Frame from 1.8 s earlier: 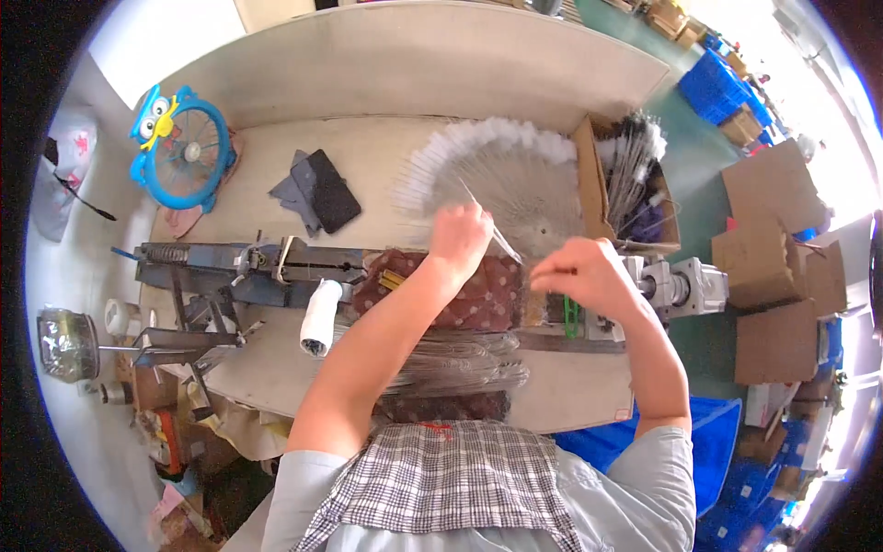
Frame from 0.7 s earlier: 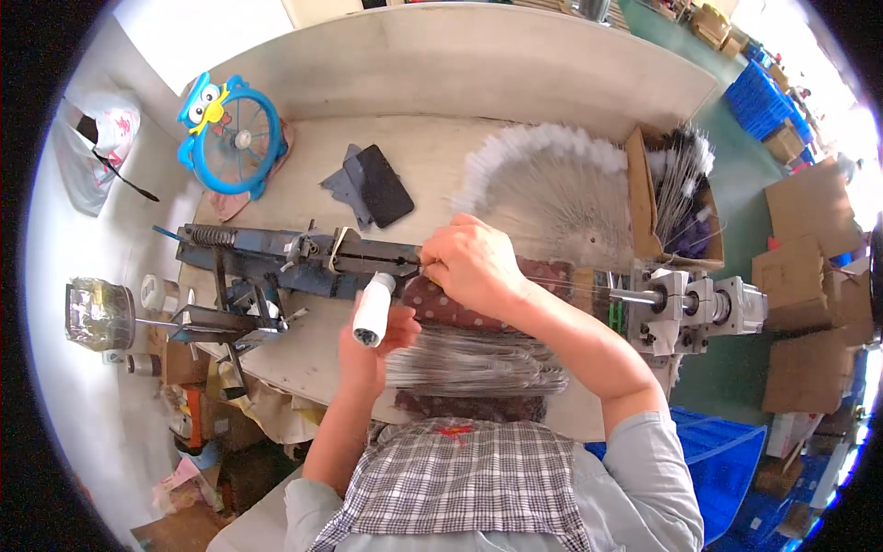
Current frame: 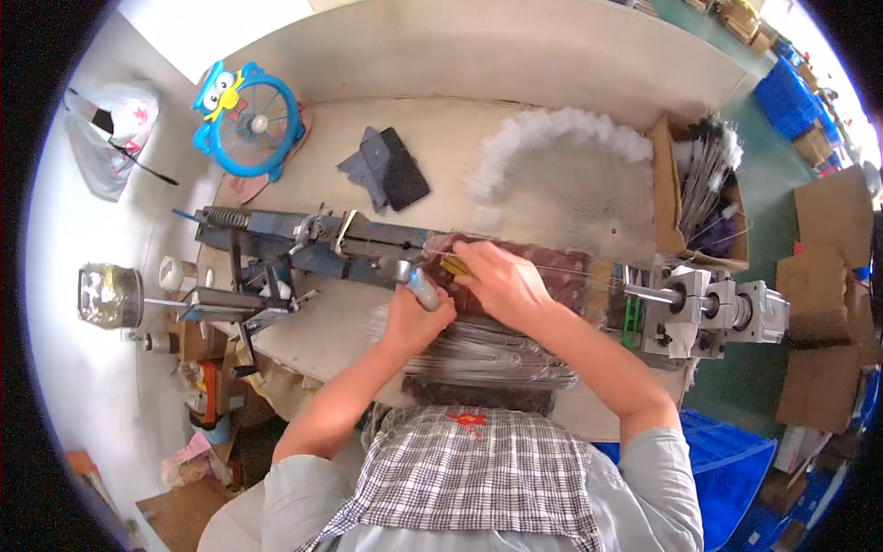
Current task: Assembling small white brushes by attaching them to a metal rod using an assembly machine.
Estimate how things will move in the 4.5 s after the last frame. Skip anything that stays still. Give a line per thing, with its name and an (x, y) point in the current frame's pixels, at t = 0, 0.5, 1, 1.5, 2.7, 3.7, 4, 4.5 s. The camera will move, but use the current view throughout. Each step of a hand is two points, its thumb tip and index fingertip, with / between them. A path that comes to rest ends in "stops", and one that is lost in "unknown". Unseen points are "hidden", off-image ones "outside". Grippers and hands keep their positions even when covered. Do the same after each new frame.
grooved brass block: (454, 265) (468, 292) (506, 256) (476, 244) hidden hidden hidden (466, 272)
white bristle tuft: hidden hidden (456, 283) (452, 250) (450, 255) (446, 257) (453, 266) (471, 257)
left hand: (452, 305)/(441, 297) (300, 305)/(311, 306) (456, 294)/(468, 297) (454, 261)/(468, 264) (454, 262)/(462, 252) (452, 260)/(469, 249) (408, 263)/(465, 253) (321, 315)/(339, 306)
right hand: (471, 286)/(463, 267) (487, 300)/(478, 283) (526, 264)/(525, 247) (502, 250)/(503, 239) (484, 272)/(478, 255) (487, 274)/(484, 250) (511, 282)/(511, 270) (552, 331)/(552, 321)

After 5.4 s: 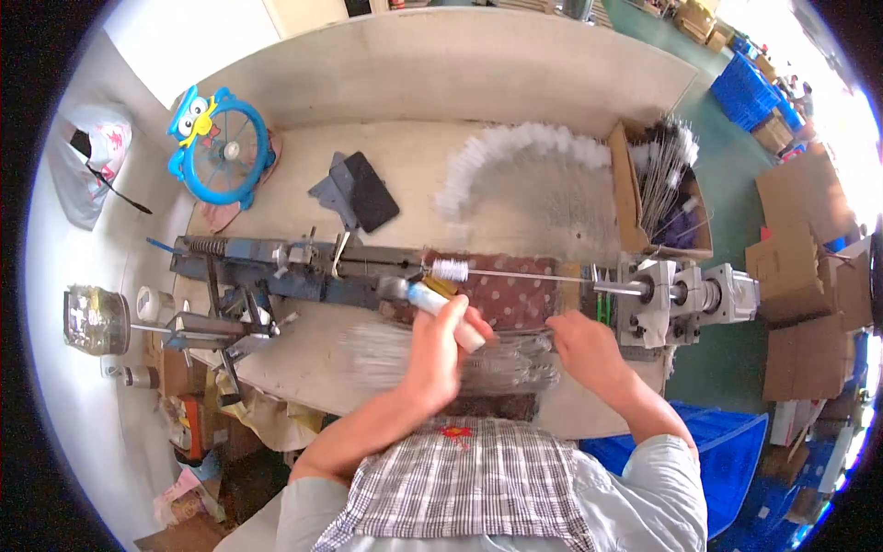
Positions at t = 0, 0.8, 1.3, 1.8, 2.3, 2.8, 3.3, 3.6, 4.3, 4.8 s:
white-wrapped clamp lever: (441, 310) (340, 305) (340, 305) (416, 309) (400, 303) (403, 312) stops
grooved brass block: (440, 286) (440, 286) (440, 286) (437, 282) (435, 278) (435, 310) (467, 267) (488, 280) (444, 271) hidden
wire brush stem: (513, 275) (507, 253) hidden hidden hidden hidden hidden hidden hidden hidden
wire brush stem: hidden (530, 218) (539, 278) (528, 277) (491, 272) stops
white bristle tuft: (450, 269) (451, 249) hidden hidden hidden hidden hidden hidden hidden hidden
white bristle tuft: hidden hidden hidden hidden hidden hidden (449, 288) (471, 271) (431, 267) (432, 265)
left hand: (435, 300)/(448, 302) (516, 261)/(519, 256) (430, 324)/(431, 323) (422, 301)/(413, 320) (415, 313)/(406, 303) (277, 328)/(287, 330) (443, 305)/(452, 303) (478, 283)/(487, 282) (419, 269)/(448, 279) (421, 273)/(434, 269)
right hand: (562, 340)/(552, 327) (588, 264)/(587, 253) (436, 272)/(436, 267) (422, 268)/(424, 265) (437, 292)/(437, 274) (453, 314)/(447, 299) (489, 270)/(487, 255) (505, 282)/(502, 266) (448, 265)/(452, 261) (446, 282)/(442, 259)

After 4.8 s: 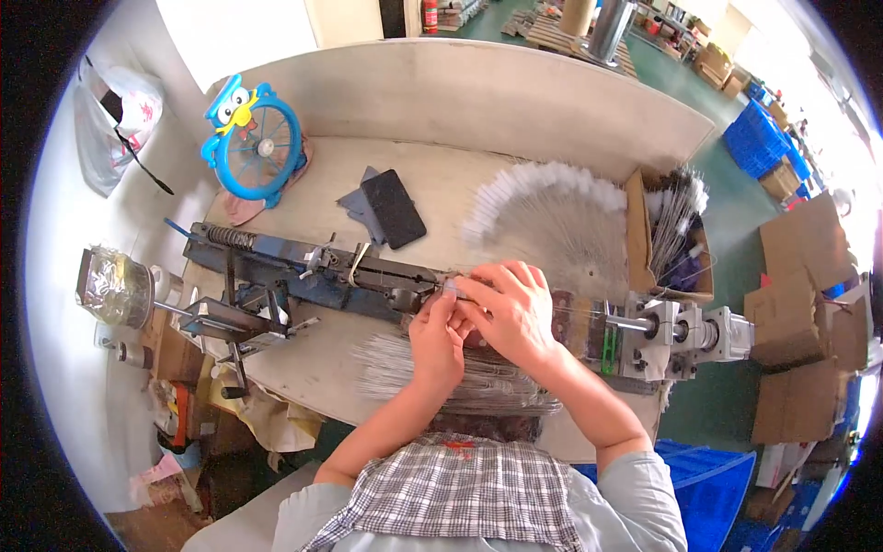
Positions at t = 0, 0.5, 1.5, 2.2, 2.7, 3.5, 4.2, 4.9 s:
white-wrapped clamp lever: (426, 328) (426, 328) (426, 328) (426, 328) (426, 328) (426, 328) (438, 333) (346, 308)
grooved brass block: hidden hidden (460, 279) (465, 282) (463, 288) (457, 304) stops
wire brush stem: (509, 299) (509, 299) (509, 299) (509, 299) (509, 299) (509, 299) (509, 299) (565, 320)
white bristle tuft: (451, 287) (442, 288) (449, 290) (453, 290) (455, 294) (468, 292) (468, 292) hidden
left hand: (442, 294)/(454, 291) (447, 296)/(453, 289) (456, 295)/(459, 287) (456, 297)/(458, 286) (412, 296)/(452, 287) (223, 372)/(236, 370) (426, 328)/(429, 325) (549, 344)/(544, 342)
right hand: (467, 304)/(465, 283) (473, 305)/(466, 287) (480, 307)/(478, 288) (479, 306)/(479, 288) (493, 312)/(496, 300) (523, 366)/(523, 360) (554, 366)/(546, 357) (635, 287)/(630, 275)

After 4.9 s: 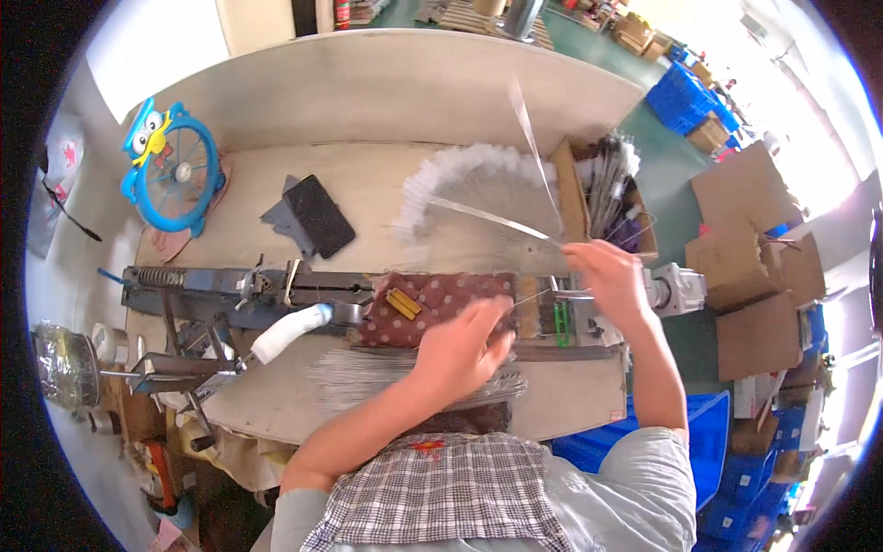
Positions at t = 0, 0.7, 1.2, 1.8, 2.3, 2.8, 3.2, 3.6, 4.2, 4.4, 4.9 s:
white-wrapped clamp lever: (290, 333) (290, 333) (382, 338) (368, 333) (373, 339) stops
grooved brass block: (403, 302) (403, 302) hidden hidden (402, 329) (438, 294) (470, 302) (391, 283) (400, 304) (401, 297) (404, 281)
wire brush stem: (504, 222) (516, 292) (481, 295) (465, 295) stops
white bristle tuft: hidden hidden hidden hidden hidden (408, 313) (451, 288) (399, 292) (386, 297) (397, 292) (401, 294)
left hand: (503, 333)/(497, 330) (427, 345)/(434, 355) (392, 334)/(384, 356) (388, 346)/(374, 339) (240, 366)/(251, 368) (406, 326)/(415, 327) (435, 300)/(442, 299) (391, 300)/(400, 302) (362, 299)/(393, 295) (375, 301)/(391, 298) (391, 303)/(397, 293)
right hand: (581, 261)/(573, 250) (413, 303)/(415, 296) (379, 299)/(384, 294) (404, 326)/(397, 308) (417, 331)/(414, 321) (456, 293)/(451, 281) (482, 300)/(477, 289) (407, 286)/(412, 282) (399, 307)/(397, 279) (412, 305)/(405, 280) (431, 309)/(421, 288)

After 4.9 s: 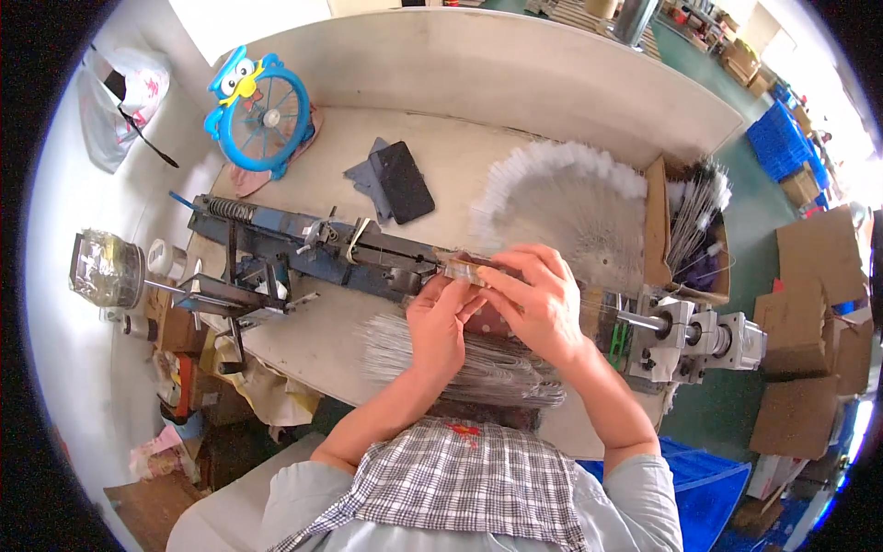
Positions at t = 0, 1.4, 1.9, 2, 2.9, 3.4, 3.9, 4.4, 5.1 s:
white-wrapped clamp lever: (425, 311) (425, 311) (425, 311) (425, 311) (425, 311) (467, 322) (344, 289) stops
grooved brass block: (472, 262) (467, 259) (470, 281) (462, 284) (454, 285) stops
wire brush stem: (528, 289) (528, 289) (528, 289) (528, 289) (528, 289) (528, 289) (544, 317) (537, 258) hidden
wire brush stem: hidden hidden hidden hidden hidden hidden (683, 191) (579, 276) (547, 297)
white bristle tuft: (462, 272) (457, 271) (468, 275) (477, 277) (477, 277) (477, 277) (485, 324) (480, 241) hidden
left hand: (454, 281)/(462, 272) (451, 274)/(460, 270) (407, 277)/(461, 270) (408, 279)/(457, 272) (255, 348)/(266, 341) (455, 298)/(465, 308) (481, 334)/(500, 355) (554, 266)/(551, 261) (359, 286)/(383, 307)
right hand: (491, 296)/(486, 272) (485, 293)/(488, 272) (511, 303)/(511, 292) (513, 305)/(513, 292) (555, 357)/(548, 349) (554, 356)/(552, 347) (659, 299)/(656, 279) (607, 291)/(609, 286) (440, 275)/(441, 269)

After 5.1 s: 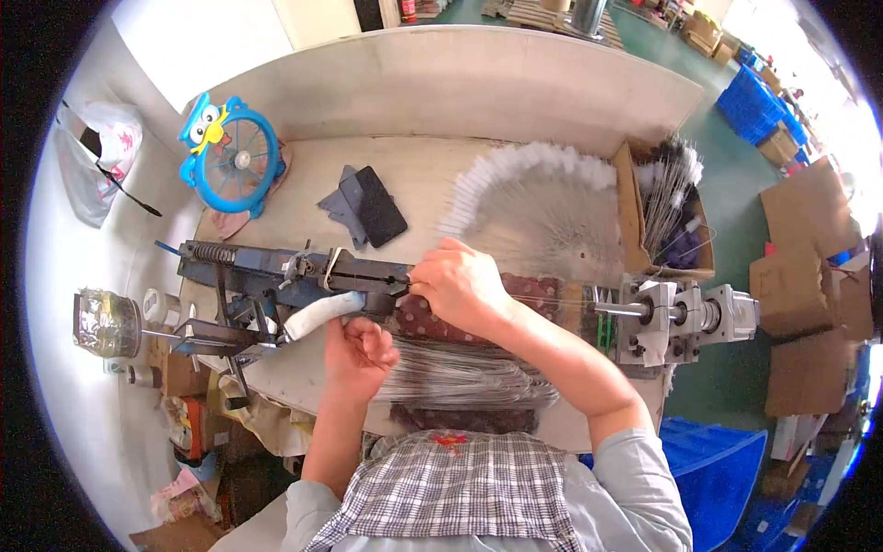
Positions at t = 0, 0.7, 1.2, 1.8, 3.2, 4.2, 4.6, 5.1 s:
white-wrapped clamp lever: (323, 313) (418, 321) (418, 326) (418, 326) hidden hidden hidden hidden
grooved brass block: (435, 296) (435, 296) (447, 306) (455, 311) (449, 288) (444, 278) stops
wire brush stem: (531, 297) (507, 287) (507, 287) (507, 287) hidden hidden hidden hidden
white bristle tuft: hidden hidden hidden (339, 331) (439, 280) stops
left hand: (344, 307)/(369, 325) (437, 318)/(434, 318) (324, 324)/(335, 329) (339, 342)/(346, 342) (433, 290)/(451, 298) (438, 290)/(445, 282) stops
right hand: (420, 288)/(421, 282) (457, 316)/(458, 310) (452, 316)/(452, 297) (476, 314)/(469, 298) (458, 283)/(459, 278) (470, 298)/(462, 281) stops

